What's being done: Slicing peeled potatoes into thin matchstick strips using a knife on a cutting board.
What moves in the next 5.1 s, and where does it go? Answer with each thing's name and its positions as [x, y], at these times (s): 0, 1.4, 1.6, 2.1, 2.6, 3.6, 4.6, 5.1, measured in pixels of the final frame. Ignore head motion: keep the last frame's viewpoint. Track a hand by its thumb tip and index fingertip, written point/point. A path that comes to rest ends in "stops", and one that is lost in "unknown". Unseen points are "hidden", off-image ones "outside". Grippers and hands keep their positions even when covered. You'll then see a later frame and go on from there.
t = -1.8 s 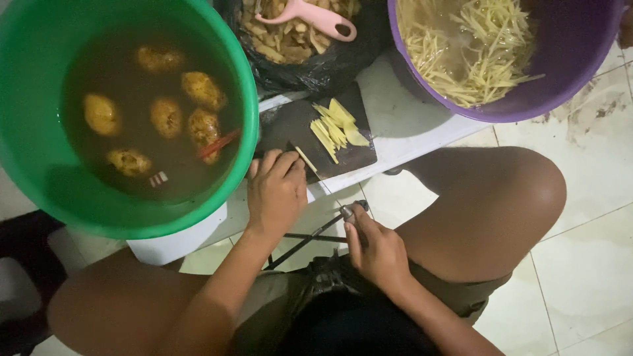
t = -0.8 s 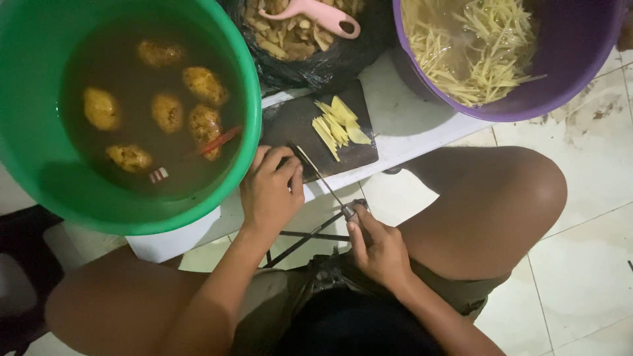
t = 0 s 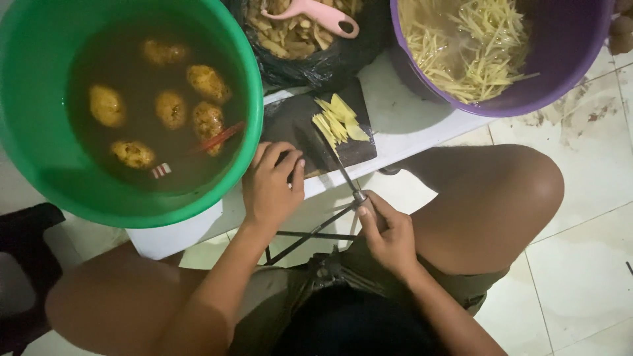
kitchen knife: [349, 181] [383, 165] [382, 170] [370, 171] [388, 167] [374, 170] [353, 178] [350, 185]
thin potato slice: [356, 132] hidden [358, 133] [340, 111] hidden hidden [302, 151] [306, 150]
small pile of potato matchsticks: [331, 127] [353, 125] [343, 115] [329, 128] [331, 127] stops
left hand: [302, 160]/[300, 157] [342, 140]/[358, 133] [339, 133]/[354, 118] [344, 125]/[341, 123] [349, 142]/[363, 134] [315, 154]/[324, 164] [308, 153]/[307, 150] [300, 155]/[303, 154]
right hand: [361, 213]/[361, 193] [392, 201]/[389, 181] [396, 201]/[387, 182] [387, 205]/[377, 187] [398, 200]/[391, 179] [386, 203]/[381, 185] [372, 211]/[365, 195] [369, 212]/[361, 195]

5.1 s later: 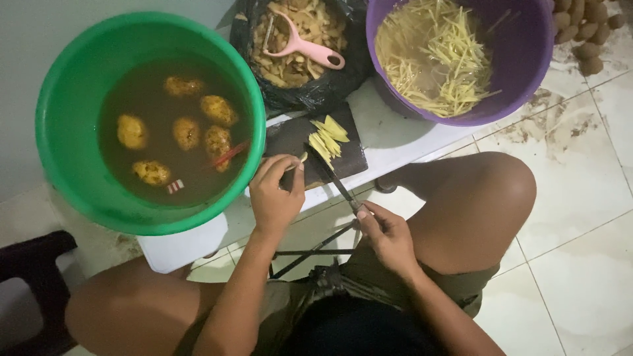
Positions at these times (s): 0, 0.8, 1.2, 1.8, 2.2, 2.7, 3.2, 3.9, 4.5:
kitchen knife: [343, 191] [339, 190] [335, 194] [333, 193] stops
right hand: [362, 214]/[354, 200] [356, 217]/[353, 201] [351, 221]/[351, 205] [348, 220]/[347, 201] stops

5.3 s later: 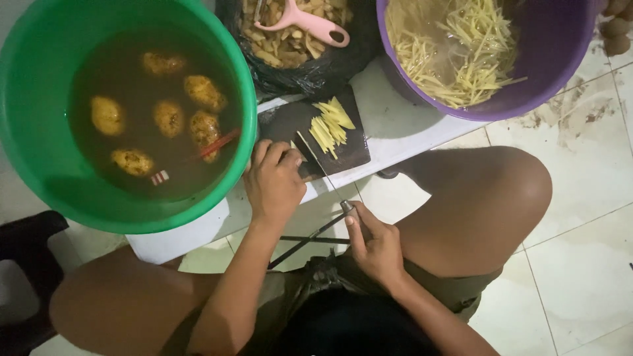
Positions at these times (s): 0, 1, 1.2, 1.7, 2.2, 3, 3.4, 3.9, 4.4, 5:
left hand: [296, 159]/[299, 157] [293, 160]/[298, 158] [293, 162]/[295, 162] [291, 164]/[296, 157] [291, 168]/[296, 155] [289, 169]/[296, 156] [292, 163]/[296, 159] [293, 158]/[291, 158] [291, 162]/[295, 162] [328, 178]/[314, 155]

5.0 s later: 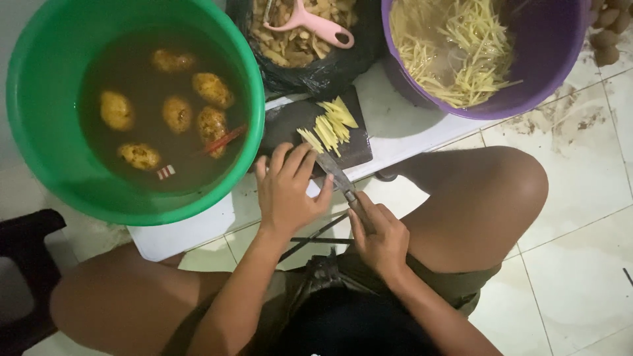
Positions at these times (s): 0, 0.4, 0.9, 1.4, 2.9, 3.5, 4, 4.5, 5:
kitchen knife: [342, 183] [341, 187] [334, 196] [357, 178] [370, 172] [340, 186] [343, 184] [336, 187] [335, 187]
potato slice with rounded edge: hidden hidden hidden hidden [315, 128] [296, 139] [296, 148] [304, 149] [306, 150]
left hand: [331, 173]/[318, 151] [336, 168]/[318, 148] [312, 152]/[311, 125] [317, 144]/[316, 129] [308, 131]/[303, 126] [292, 145]/[289, 129] [297, 156]/[292, 150] stops
right hand: [352, 212]/[357, 192] [352, 218]/[356, 196] [353, 218]/[345, 204] [376, 209]/[365, 193] [384, 204]/[376, 186] [358, 214]/[354, 199] [359, 213]/[357, 197] [352, 217]/[352, 200] [352, 220]/[349, 203]

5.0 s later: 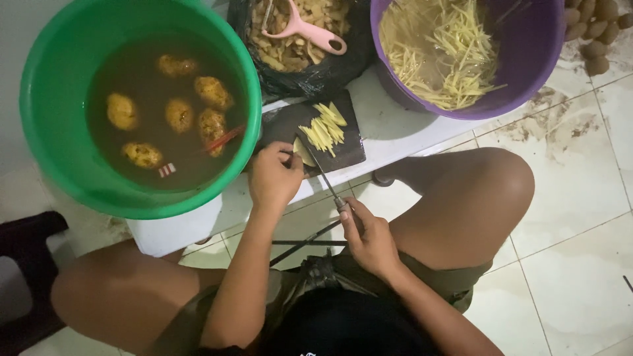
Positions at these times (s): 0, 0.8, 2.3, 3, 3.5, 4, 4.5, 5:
left hand: [296, 159]/[292, 154] [297, 165]/[306, 154] stops

